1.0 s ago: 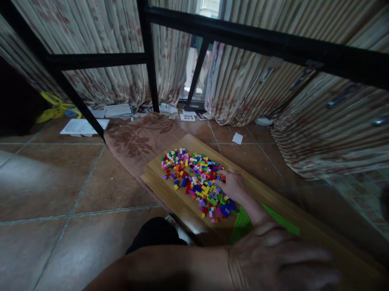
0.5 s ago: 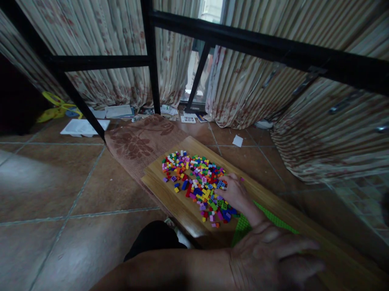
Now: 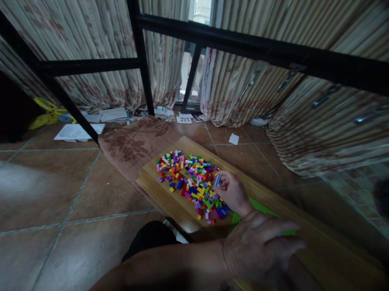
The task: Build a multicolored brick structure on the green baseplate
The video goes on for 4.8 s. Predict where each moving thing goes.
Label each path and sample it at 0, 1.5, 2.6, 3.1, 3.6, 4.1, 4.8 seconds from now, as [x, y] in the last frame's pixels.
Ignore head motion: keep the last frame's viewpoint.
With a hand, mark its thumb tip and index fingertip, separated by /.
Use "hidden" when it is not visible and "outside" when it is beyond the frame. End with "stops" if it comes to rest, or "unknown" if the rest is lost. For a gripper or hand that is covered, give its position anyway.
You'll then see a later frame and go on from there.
long light blue brick: [218, 180] [296, 255] [265, 232] [269, 232] [273, 237] [270, 235] [269, 234]
left hand: [295, 262]/[302, 247] [289, 256]/[289, 258] [263, 235]/[262, 233] [264, 235]/[263, 232] [264, 232]/[259, 223] [264, 229]/[260, 224] [262, 228]/[258, 224]
right hand: [215, 186]/[216, 175] [303, 257]/[287, 259] [313, 251]/[300, 250] [307, 248]/[295, 248] [285, 245]/[283, 241] [278, 240]/[277, 239] [277, 237]/[275, 238]

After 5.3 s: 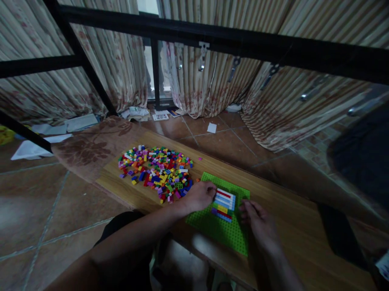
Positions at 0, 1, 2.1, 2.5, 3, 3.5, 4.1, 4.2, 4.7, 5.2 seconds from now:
long yellow brick: hidden hidden [166, 180] [167, 181] [178, 192] [251, 241] [237, 215] [235, 214] stops
left hand: [214, 191]/[219, 197] [198, 163]/[203, 166] [119, 131]/[122, 130] [131, 133]/[132, 131] [155, 138]/[157, 139] [211, 186]/[212, 189] [218, 200]/[216, 193] [219, 203]/[216, 192] [221, 207]/[217, 194] [221, 207]/[216, 193]
right hand: [245, 201]/[241, 203] [225, 198]/[226, 196] [166, 183]/[166, 178] [165, 185]/[163, 180] [178, 194]/[182, 193] [254, 243]/[254, 234] [239, 218]/[240, 221] [237, 217]/[238, 221] [235, 217]/[235, 220] [233, 214]/[234, 217]

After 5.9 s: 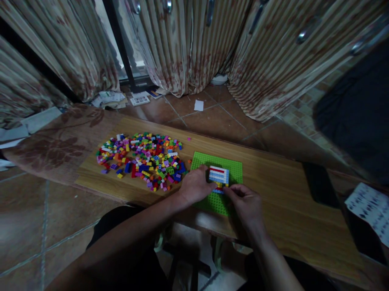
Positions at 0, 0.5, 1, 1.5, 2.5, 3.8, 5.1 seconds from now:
left hand: [214, 184]/[209, 174] [211, 179]/[208, 172] [126, 121]/[130, 120] [91, 120]/[92, 119] [103, 120]/[106, 122] [212, 177]/[215, 171] [222, 183]/[218, 165]
right hand: [224, 187]/[226, 192] [246, 191]/[246, 200] [177, 202]/[176, 202] [161, 179]/[162, 176] [149, 175]/[147, 176] [221, 190]/[223, 191] [231, 191]/[226, 184]

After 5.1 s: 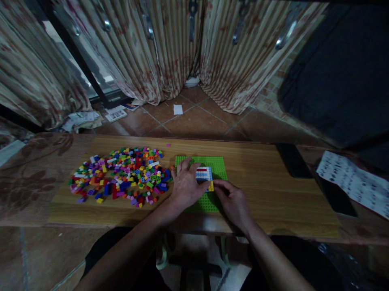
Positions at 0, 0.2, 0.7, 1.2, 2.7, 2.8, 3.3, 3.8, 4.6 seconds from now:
small white brick: hidden hidden hidden hidden [155, 166] [154, 166] [167, 204] [201, 210] [209, 186]
left hand: [207, 182]/[200, 165] [207, 182]/[201, 165] [208, 182]/[201, 167] [177, 153]/[175, 147] [52, 147]/[59, 145] [57, 146]/[63, 144] [150, 163]/[156, 165] [205, 215]/[202, 222] [194, 193]/[193, 206]
right hand: [216, 188]/[211, 182] [216, 188]/[211, 182] [216, 188]/[211, 183] [226, 189]/[225, 183] [153, 165]/[154, 162] [152, 166]/[153, 162] [165, 210]/[169, 200] [202, 222]/[203, 203] [212, 195]/[208, 183]

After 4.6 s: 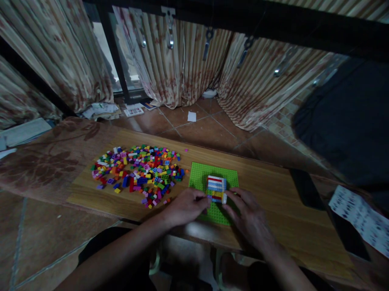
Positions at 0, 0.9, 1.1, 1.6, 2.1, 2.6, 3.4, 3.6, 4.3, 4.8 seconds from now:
left hand: [212, 201]/[207, 213] [220, 196]/[206, 179] [220, 195]/[206, 177] [219, 194]/[207, 178] [222, 193]/[210, 180] [241, 234]/[240, 221] [218, 222]/[219, 210] [214, 224]/[217, 210] [212, 202]/[204, 207] [206, 198]/[206, 204]
right hand: [226, 206]/[224, 193] [224, 203]/[219, 190] [225, 203]/[220, 188] [227, 202]/[226, 186] [230, 203]/[230, 189] [179, 192]/[178, 186] [138, 198]/[146, 177] [129, 185]/[135, 166] [127, 168]/[124, 162] [126, 168]/[126, 164]

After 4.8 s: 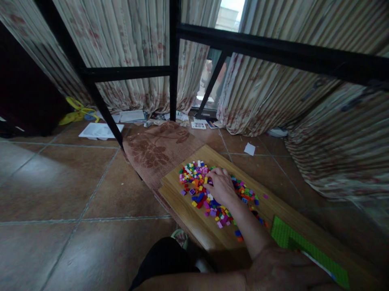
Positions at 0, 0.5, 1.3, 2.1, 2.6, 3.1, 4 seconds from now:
small purple brick: [210, 181] [241, 210] outside [327, 287] outside [322, 288] hidden
left hand: outside outside [305, 268]/[303, 258] [313, 281]/[301, 255] [318, 287]/[301, 253] [316, 285]/[300, 250] outside/[309, 253]
right hand: [206, 182]/[206, 178] [286, 256]/[280, 244] outside/[322, 284] outside/[328, 284] outside/[325, 290] outside outside

